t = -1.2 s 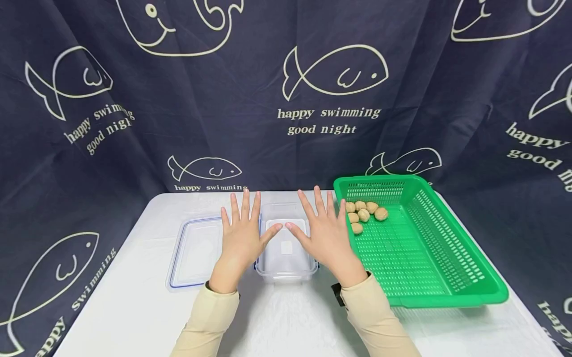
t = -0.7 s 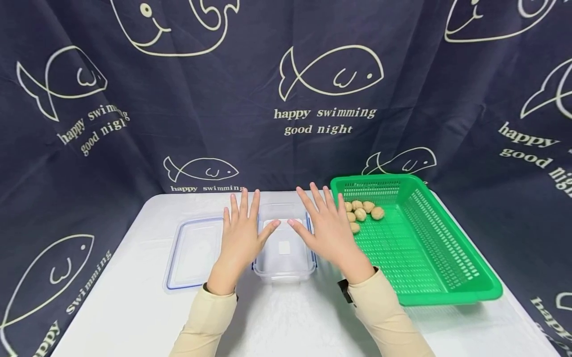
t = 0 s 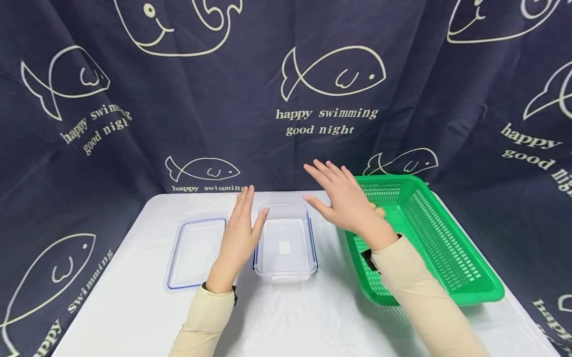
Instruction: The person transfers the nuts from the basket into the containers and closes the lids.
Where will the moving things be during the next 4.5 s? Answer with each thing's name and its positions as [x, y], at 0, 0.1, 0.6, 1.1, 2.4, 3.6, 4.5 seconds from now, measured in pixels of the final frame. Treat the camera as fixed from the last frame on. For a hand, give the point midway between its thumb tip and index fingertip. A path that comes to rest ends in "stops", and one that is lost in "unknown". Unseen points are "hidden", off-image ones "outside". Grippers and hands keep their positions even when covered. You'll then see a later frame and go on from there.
tan walnut: [381, 212] [381, 212] [381, 212] [381, 212] [381, 212] [379, 212] [373, 195]
left hand: [264, 198] [261, 198] [256, 207] [258, 220] unknown
right hand: [311, 182] [314, 179] [340, 170] [369, 171] [385, 209] [385, 209] [380, 192]

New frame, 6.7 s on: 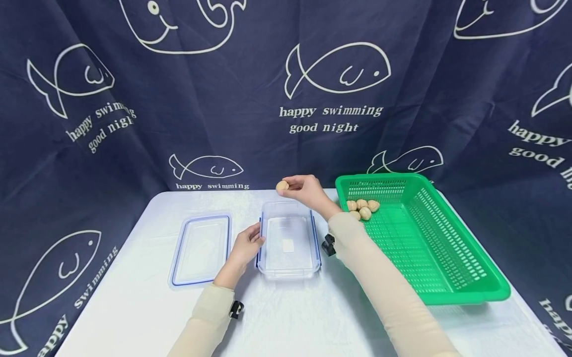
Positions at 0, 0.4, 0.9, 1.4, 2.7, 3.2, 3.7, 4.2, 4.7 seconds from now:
tan walnut: [282, 187] [274, 194] [272, 204] [271, 210] [274, 224] stops
right hand: [286, 187] [277, 194] [276, 204] [275, 209] [279, 213] [280, 196] [307, 174] [346, 166] [374, 178]

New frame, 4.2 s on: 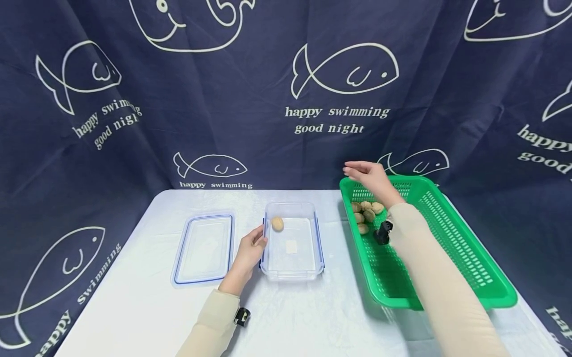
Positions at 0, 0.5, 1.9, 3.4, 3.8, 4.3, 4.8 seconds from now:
tan walnut: [377, 207] [377, 207] [377, 208] [372, 190] [369, 183] [358, 174] [341, 176]
right hand: [351, 167] [379, 180] [385, 208] [379, 187] [377, 179] [367, 171] [349, 174]

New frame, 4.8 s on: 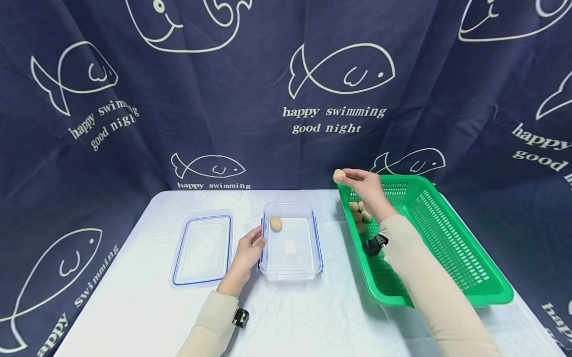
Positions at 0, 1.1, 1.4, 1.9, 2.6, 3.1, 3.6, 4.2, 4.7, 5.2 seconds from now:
tan walnut: [339, 176] [295, 186] [285, 192] [276, 205] [275, 224] [274, 239] stops
right hand: [346, 173] [301, 184] [290, 191] [281, 204] [280, 224] [281, 233] [283, 224] [285, 198] [303, 175] [349, 171]

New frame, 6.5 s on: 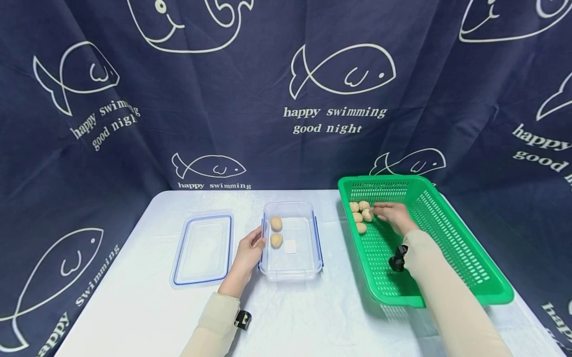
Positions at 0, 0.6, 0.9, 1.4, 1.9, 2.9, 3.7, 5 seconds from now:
tan walnut: [367, 214] [367, 214] [368, 215] [369, 213] [371, 204] [348, 186] [312, 184] [285, 216]
right hand: [380, 207] [375, 214] [375, 214] [376, 213] [379, 204] [356, 186] [319, 185] [291, 217]

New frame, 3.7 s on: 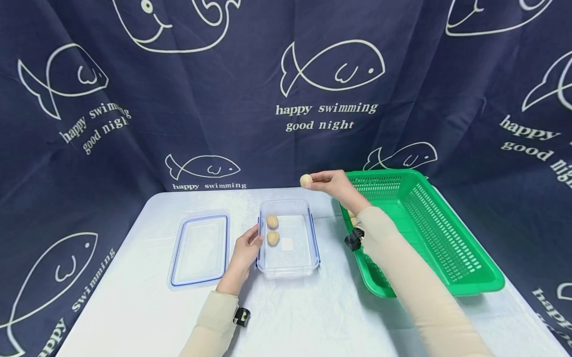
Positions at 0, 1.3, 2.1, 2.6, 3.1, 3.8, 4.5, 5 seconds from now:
tan walnut: [306, 181] [280, 213] [278, 229] stops
right hand: [313, 182] [286, 214] [285, 224] [288, 208] [304, 183] [349, 168] [368, 185] [367, 196]

